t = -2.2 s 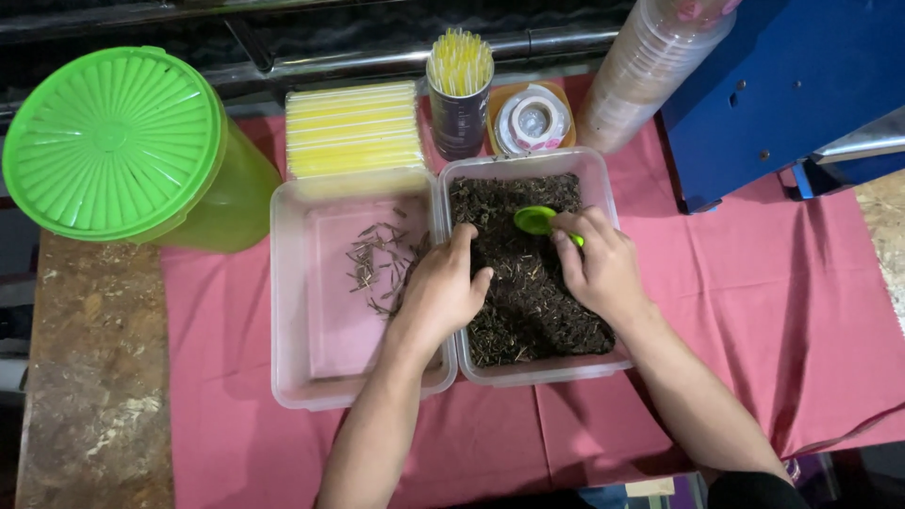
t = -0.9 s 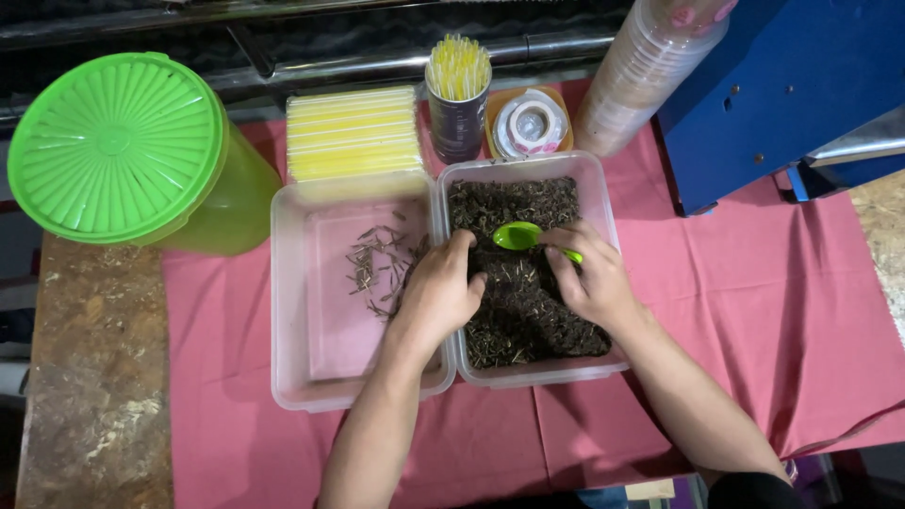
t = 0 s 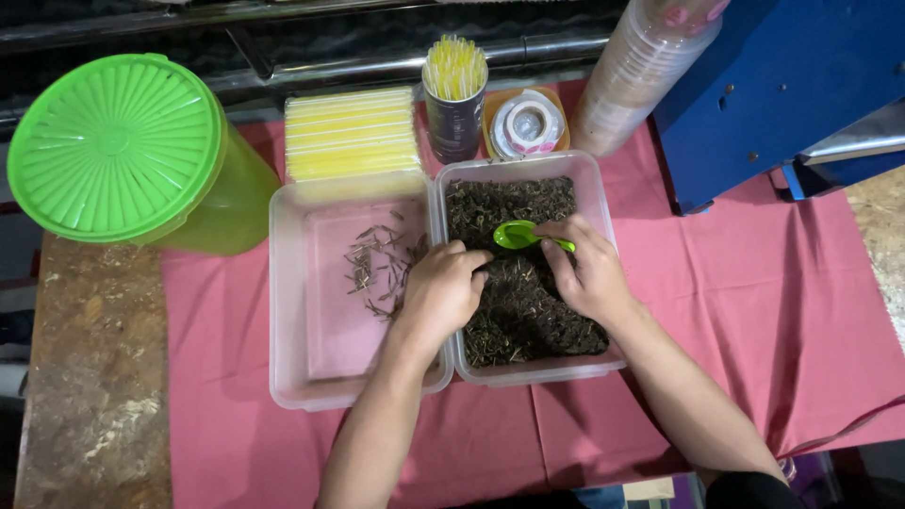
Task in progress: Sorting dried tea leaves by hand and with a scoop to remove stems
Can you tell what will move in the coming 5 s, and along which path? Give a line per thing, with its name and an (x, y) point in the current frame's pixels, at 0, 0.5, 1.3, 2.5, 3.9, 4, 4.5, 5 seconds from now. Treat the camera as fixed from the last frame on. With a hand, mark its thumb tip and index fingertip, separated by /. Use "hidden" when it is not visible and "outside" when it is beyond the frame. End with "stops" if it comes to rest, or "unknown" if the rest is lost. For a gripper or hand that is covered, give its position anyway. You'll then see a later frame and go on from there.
small dried tea stem: hidden hidden hidden (487, 244) (486, 254) (465, 248) hidden hidden
left hand: (483, 277)/(489, 261) (484, 283)/(488, 280) (481, 286)/(486, 280) (485, 245)/(484, 242) (485, 256)/(483, 256) (459, 248)/(458, 248) (428, 239)/(434, 237) (372, 261)/(376, 254)

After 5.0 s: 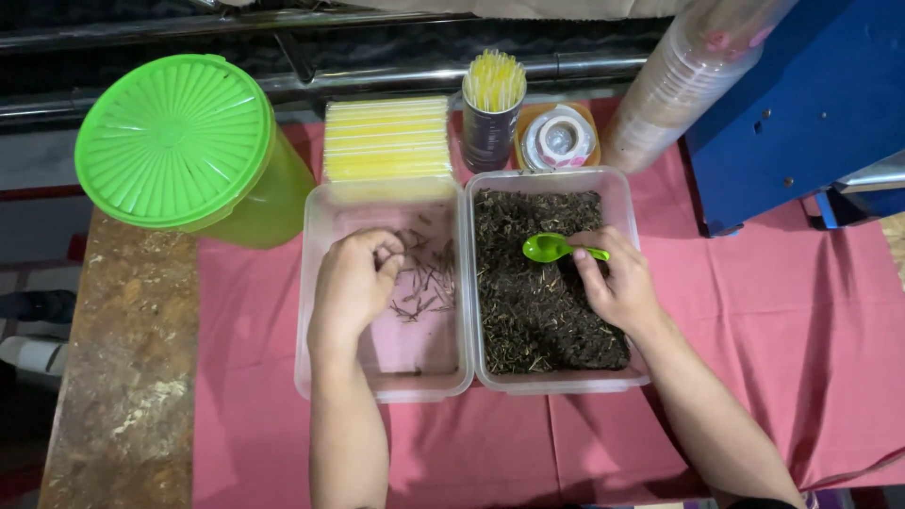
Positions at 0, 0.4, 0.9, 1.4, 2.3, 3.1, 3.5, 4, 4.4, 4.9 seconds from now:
green plastic scoop: (557, 249) (561, 244) (562, 233) (546, 247) (559, 262) (568, 252) (601, 263) (575, 262) (585, 269) (564, 284)
left hand: (402, 263)/(406, 256) (438, 267)/(441, 248) (485, 286)/(483, 278) (484, 277)/(485, 277) (491, 282)/(486, 277) (492, 284)/(484, 278) (495, 284)/(485, 276) (495, 283)/(486, 274) (496, 282)/(488, 272) (513, 300)/(520, 288)
right hand: (577, 250)/(566, 242) (581, 247)/(569, 238) (578, 243)/(570, 226) (564, 258)/(554, 250) (577, 260)/(566, 258) (591, 254)/(581, 253) (622, 239)/(618, 249) (589, 247)/(586, 248) (603, 246)/(600, 251) (586, 254)/(579, 262)

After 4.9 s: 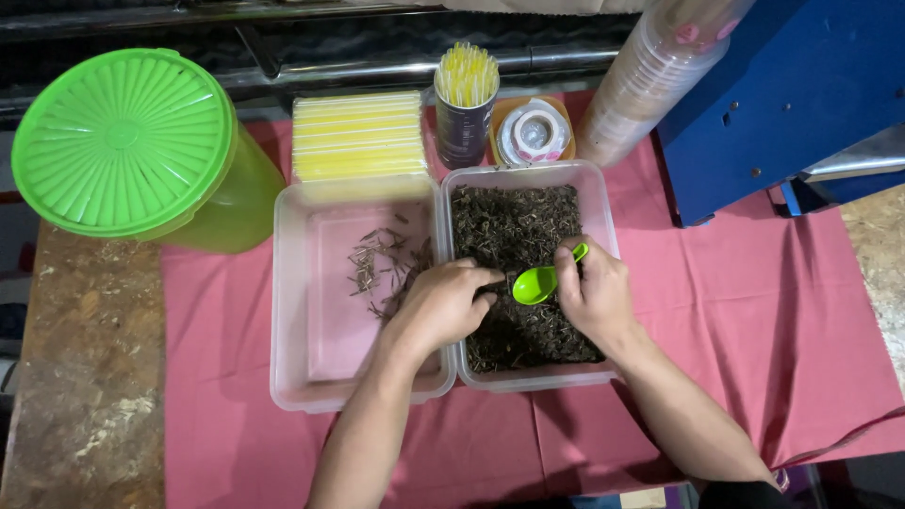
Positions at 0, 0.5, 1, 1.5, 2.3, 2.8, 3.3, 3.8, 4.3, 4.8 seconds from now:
green plastic scoop: (544, 279) (541, 275) (540, 277) (534, 283) (537, 278) (537, 270) (533, 271) (541, 255) (536, 241) (519, 242)
left hand: (494, 297)/(501, 284) (494, 300)/(501, 284) (496, 300)/(501, 285) (498, 302)/(502, 287) (493, 307)/(498, 289) (494, 307)/(498, 286) (490, 283)/(493, 271) (484, 287)/(487, 280) (482, 285)/(484, 279) (480, 282)/(483, 272)
right hand: (565, 248)/(559, 256) (563, 251)/(555, 259) (560, 256)/(555, 264) (548, 258)/(544, 261) (554, 251)/(550, 254) (558, 246)/(553, 249) (557, 247)/(547, 254) (566, 242)/(554, 242) (555, 246)/(543, 237) (533, 257)/(522, 241)

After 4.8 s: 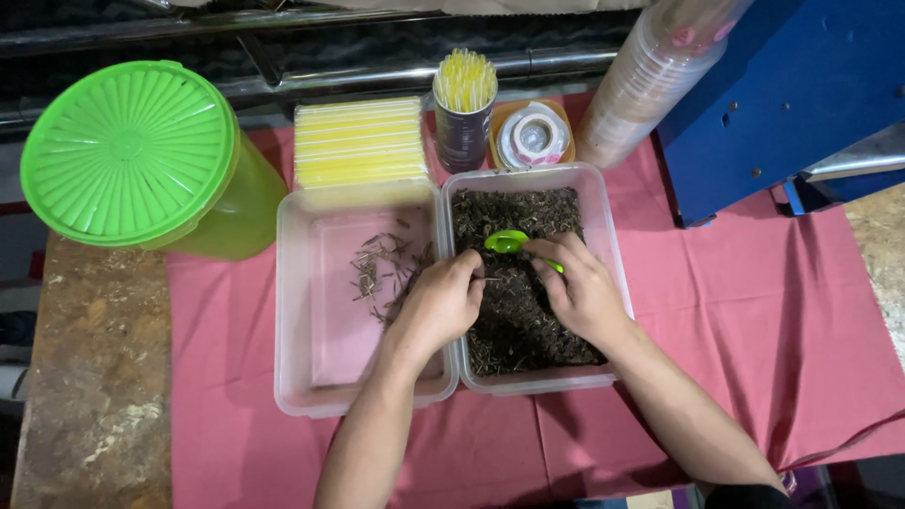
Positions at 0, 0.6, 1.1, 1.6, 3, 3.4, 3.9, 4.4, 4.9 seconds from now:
green plastic scoop: (519, 246) (524, 252) (530, 255) (536, 249) (538, 243) (528, 259) (529, 262) (549, 243) (530, 272)
thin dried tea stem: (489, 279) (492, 280) (487, 279) (482, 273) (412, 270) hidden hidden hidden hidden
left hand: (481, 286)/(483, 275) (480, 288)/(483, 281) (480, 287)/(481, 281) (472, 280)/(473, 275) (400, 277)/(402, 279) (440, 298)/(439, 289) (473, 311)/(459, 312) stops
right hand: (533, 260)/(522, 245) (545, 256)/(533, 249) (553, 254)/(540, 251) (558, 249)/(545, 242) (560, 248)/(547, 240) (543, 257)/(534, 254) (546, 262)/(538, 257) (570, 246)/(558, 242) (552, 258)/(554, 253)

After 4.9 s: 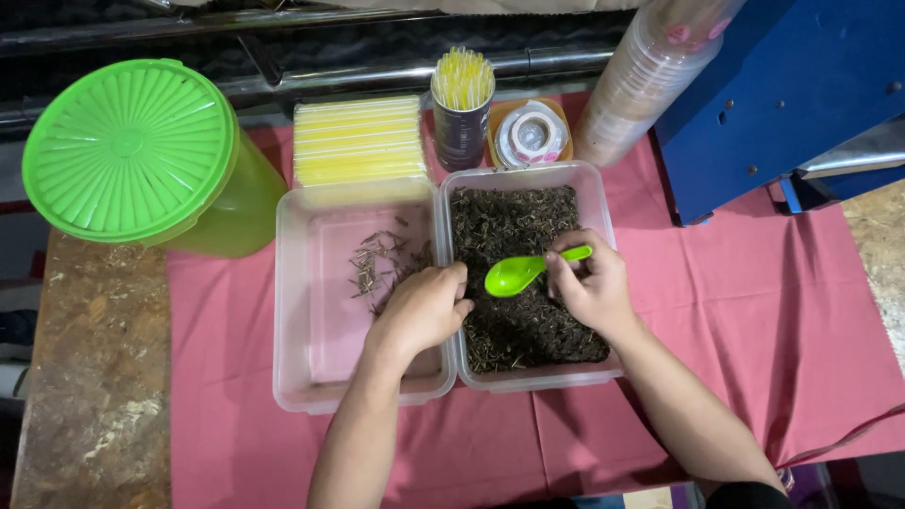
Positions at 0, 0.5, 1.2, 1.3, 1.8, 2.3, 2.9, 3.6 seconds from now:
green plastic scoop: (529, 270) (538, 251) (525, 292) (524, 316) (527, 280) (539, 262) (532, 269) (531, 261)
left hand: (469, 309)/(461, 304) (473, 306)/(458, 307) (471, 303)/(460, 303) (470, 308)/(459, 304) (471, 305)/(458, 307) (468, 307)/(468, 290) (464, 302)/(460, 297) (471, 293)/(463, 271)
right hand: (551, 255)/(553, 250) (563, 237)/(559, 240) (546, 267)/(534, 282) (529, 289)/(523, 307) (546, 252)/(534, 275) (559, 258)/(551, 261) (545, 284)/(539, 278) (545, 271)/(541, 272)

